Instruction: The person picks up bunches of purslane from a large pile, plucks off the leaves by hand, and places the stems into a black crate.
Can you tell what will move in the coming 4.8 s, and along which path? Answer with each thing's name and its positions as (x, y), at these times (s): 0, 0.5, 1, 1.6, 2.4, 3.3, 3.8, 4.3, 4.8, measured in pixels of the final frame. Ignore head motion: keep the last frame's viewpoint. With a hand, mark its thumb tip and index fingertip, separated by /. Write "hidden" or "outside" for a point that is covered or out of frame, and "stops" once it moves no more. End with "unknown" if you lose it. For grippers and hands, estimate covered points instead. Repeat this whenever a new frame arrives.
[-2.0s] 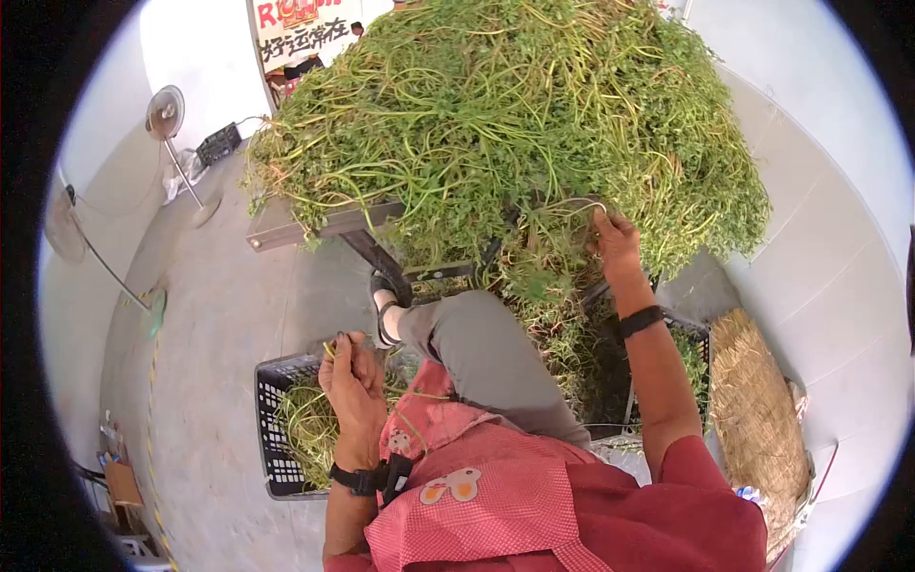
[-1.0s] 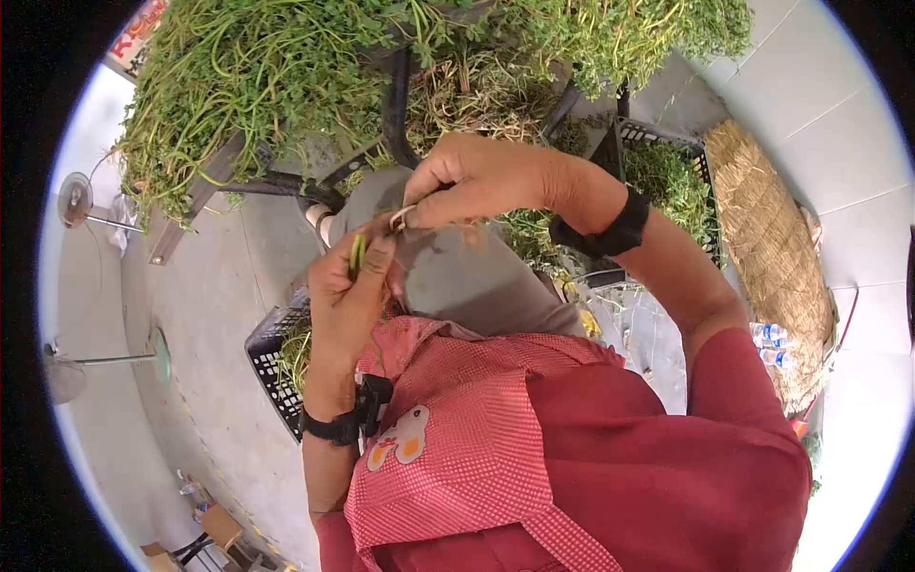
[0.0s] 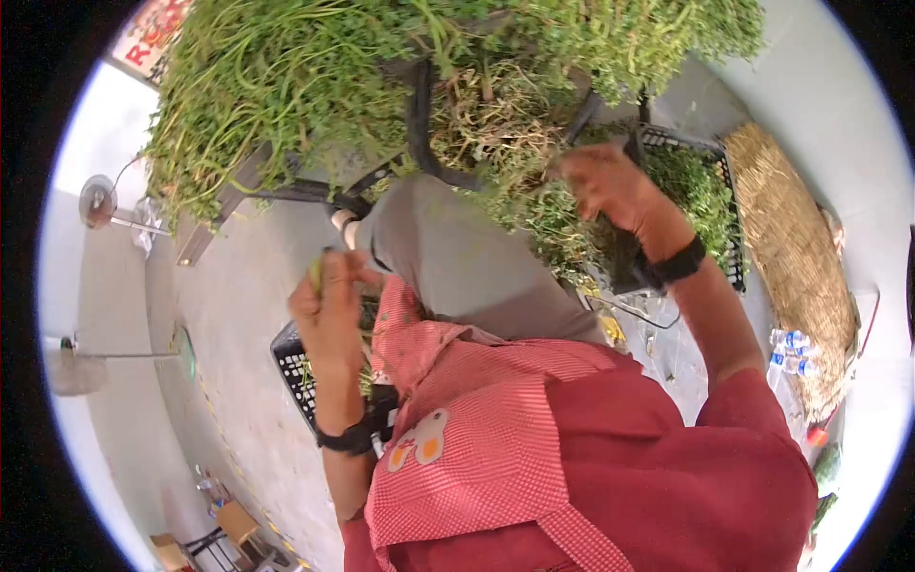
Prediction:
bunch of purslane stems: (319, 275) (347, 268) hidden hidden hidden hidden (361, 250) (356, 308) (327, 317)
leafy purslane sprig: (540, 179) (618, 162) (706, 189) hidden hidden hidden hidden hidden hidden
left hand: (344, 253)/(368, 258) (356, 250)/(380, 262) (389, 258)/(392, 277) (372, 279)/(368, 298) (337, 298)/(337, 318) (381, 262)/(380, 279) (406, 274)/(403, 254) (355, 308)/(361, 296) (311, 314)/(329, 319)
right hand: (569, 161)/(556, 166) (651, 169)/(644, 169) (708, 198)/(726, 185) (588, 243)/(591, 230) (554, 218)/(564, 210) (531, 193)/(531, 143) (412, 315)/(371, 251) (414, 302)/(391, 281) (386, 310)/(379, 303)

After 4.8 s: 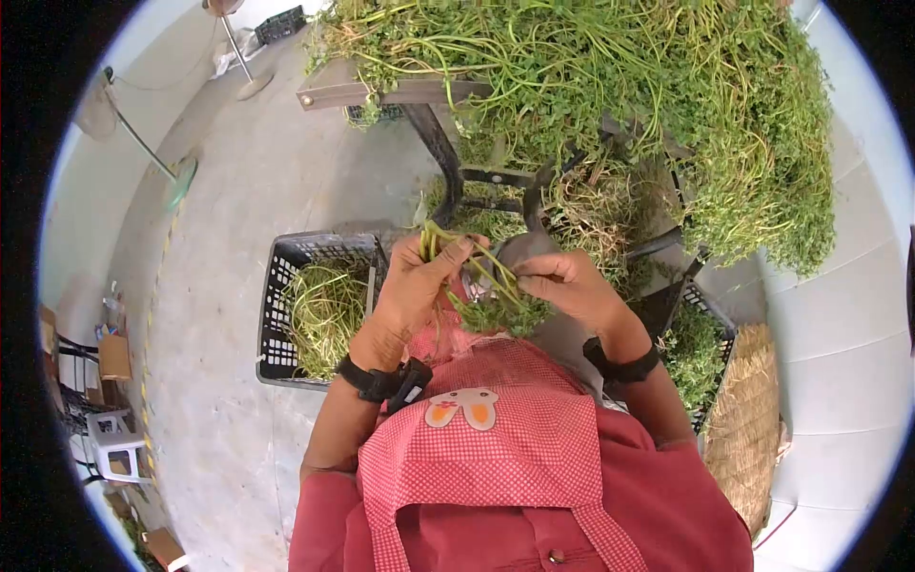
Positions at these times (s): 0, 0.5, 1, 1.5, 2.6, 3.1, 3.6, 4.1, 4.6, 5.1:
bunch of purslane stems: (466, 255) (468, 241) (481, 241) (473, 236) (471, 247) (462, 243) (474, 245) (466, 244) (491, 247) (503, 254)
left hand: (465, 242)/(474, 258) (460, 226)/(476, 232) (471, 224)/(488, 224) (462, 212)/(479, 214) (452, 209)/(474, 214) (434, 204)/(458, 211) (453, 213)/(473, 215) (432, 208)/(461, 210) (468, 222)/(489, 234) (477, 214)/(497, 229)
right hand: (521, 286)/(510, 277) (523, 278)/(523, 261) (555, 222)/(555, 219) (491, 288)/(486, 271) (495, 302)/(496, 293) (518, 275)/(500, 277) (504, 286)/(501, 296) (528, 275)/(516, 266) (533, 257)/(526, 259) (599, 256)/(590, 264)

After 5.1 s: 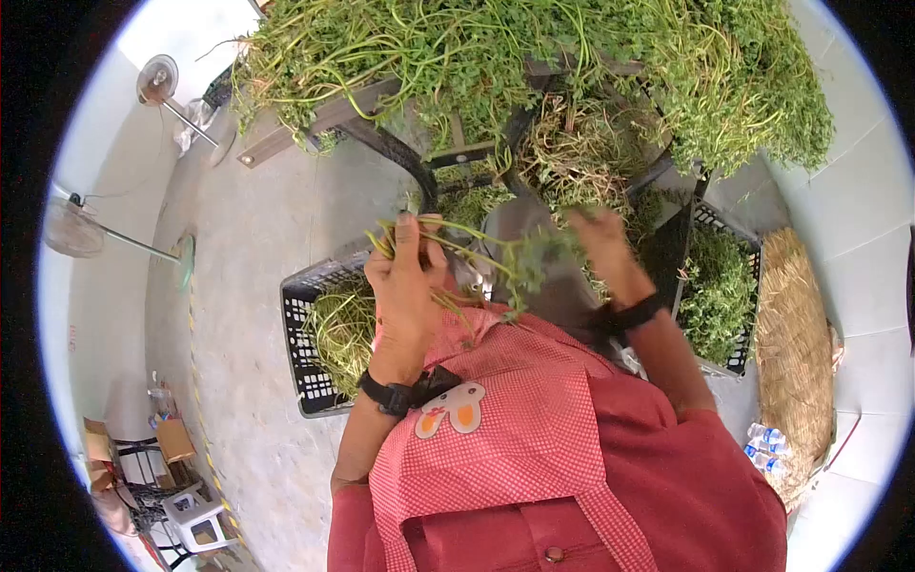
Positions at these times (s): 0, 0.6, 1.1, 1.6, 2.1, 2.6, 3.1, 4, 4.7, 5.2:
bunch of purslane stems: (446, 246) (446, 249) (442, 247) (440, 250) (440, 251) (444, 249) (441, 252) (451, 251) (435, 255) (475, 263)
left hand: (405, 217)/(433, 223) (400, 218)/(427, 226) (412, 220)/(441, 224) (395, 218)/(422, 222) (397, 218)/(427, 222) (424, 234)/(452, 236) (403, 222)/(430, 226) (417, 229)/(450, 237) (391, 222)/(415, 224) (449, 222)/(469, 243)
right hand: (570, 208)/(566, 219) (675, 216)/(668, 203) (490, 243)/(490, 280) (541, 248)/(528, 221) (505, 256)/(502, 250) (538, 199)/(533, 204) (517, 266)/(513, 271) (510, 269)/(509, 274) (490, 284)/(483, 288) (518, 228)/(518, 248)

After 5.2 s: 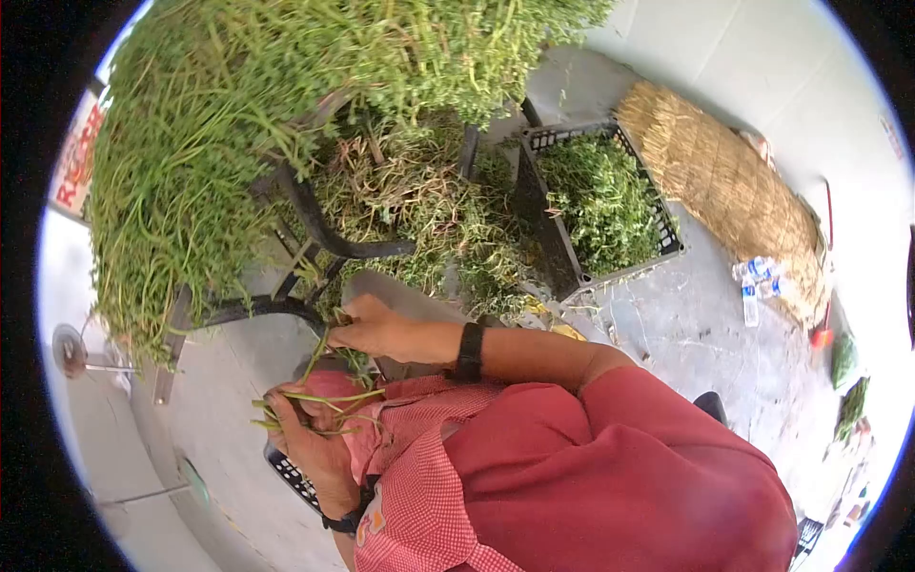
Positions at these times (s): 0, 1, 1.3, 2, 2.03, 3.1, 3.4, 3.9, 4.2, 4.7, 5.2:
bunch of purslane stems: (312, 398) (316, 368) (327, 342) (326, 349) (326, 348) (249, 421) (236, 464) (226, 528) hidden hidden hidden
left hand: (262, 394)/(289, 393) (276, 350)/(302, 365) (290, 321)/(310, 344) (295, 329)/(307, 336) (297, 326)/(307, 334) (212, 427)/(215, 397) (213, 468)/(208, 441) (212, 520)/(215, 507) (263, 493)/(260, 498) (288, 465)/(288, 459) (282, 462)/(285, 455)
right hand: (328, 338)/(347, 347) (578, 191)/(585, 173) (574, 211)/(571, 186) (588, 248)/(579, 231) (587, 247)/(577, 230) (566, 224)/(564, 214) (526, 257)/(522, 255) (519, 299)/(520, 300) (511, 303)/(506, 296) (519, 288)/(513, 283) (493, 236)/(483, 239)

